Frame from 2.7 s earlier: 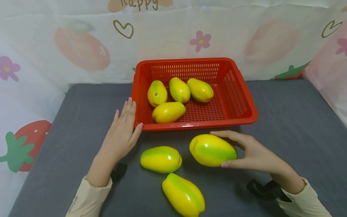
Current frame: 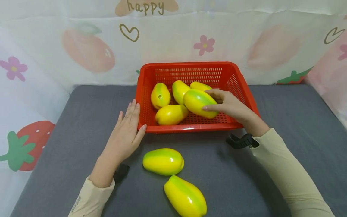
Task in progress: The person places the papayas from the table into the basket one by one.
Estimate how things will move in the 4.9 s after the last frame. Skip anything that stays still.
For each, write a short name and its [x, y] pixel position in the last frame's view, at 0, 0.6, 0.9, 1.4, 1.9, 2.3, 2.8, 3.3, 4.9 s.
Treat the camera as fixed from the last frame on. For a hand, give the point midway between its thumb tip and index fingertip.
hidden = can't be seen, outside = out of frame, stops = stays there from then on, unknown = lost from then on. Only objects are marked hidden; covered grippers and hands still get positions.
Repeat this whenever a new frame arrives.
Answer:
yellow-green papaya: [201, 103] [201, 108] [200, 113] [196, 115] [191, 115] [196, 113] stops
right hand: [198, 101] [199, 104] [198, 109] [197, 112] [194, 115] [197, 110] [202, 107] [204, 114] [189, 166]

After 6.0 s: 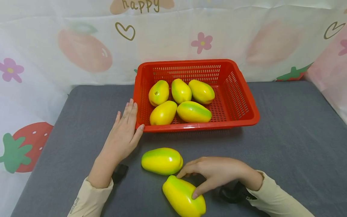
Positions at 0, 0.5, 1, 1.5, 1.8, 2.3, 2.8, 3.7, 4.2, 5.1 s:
yellow-green papaya: [184, 197] [184, 201] [182, 205] [178, 211] [178, 211] [184, 195] [190, 180] [206, 155] [214, 143] [223, 108]
right hand: [181, 182] [180, 187] [178, 195] [175, 206] [174, 208] [179, 187] [186, 172] [202, 148] [210, 138] [219, 104]

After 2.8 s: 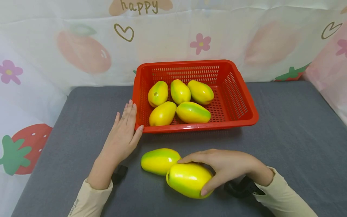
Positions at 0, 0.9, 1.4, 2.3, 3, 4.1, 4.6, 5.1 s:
yellow-green papaya: [190, 180] [205, 155] [214, 143] [222, 108] [219, 70] [217, 79] [216, 81] [219, 92]
right hand: [186, 173] [201, 149] [209, 139] [218, 104] [214, 69] [209, 76] [209, 77] [212, 78]

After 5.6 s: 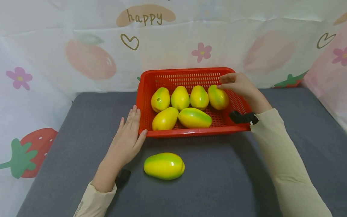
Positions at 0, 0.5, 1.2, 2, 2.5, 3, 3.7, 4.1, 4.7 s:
right hand: [213, 85] [214, 90] [206, 109] [181, 145] [172, 159] [165, 160] stops

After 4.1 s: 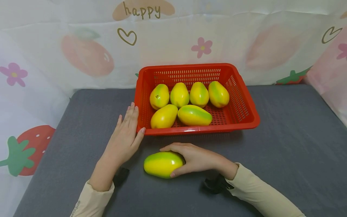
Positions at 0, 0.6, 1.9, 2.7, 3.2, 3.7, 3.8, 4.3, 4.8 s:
yellow-green papaya: [164, 165] [164, 166] [178, 151] [194, 133] [206, 117] [214, 107] [215, 107] [219, 105] [220, 108]
right hand: [164, 159] [164, 161] [180, 148] [196, 132] [207, 119] [213, 107] [214, 106] stops

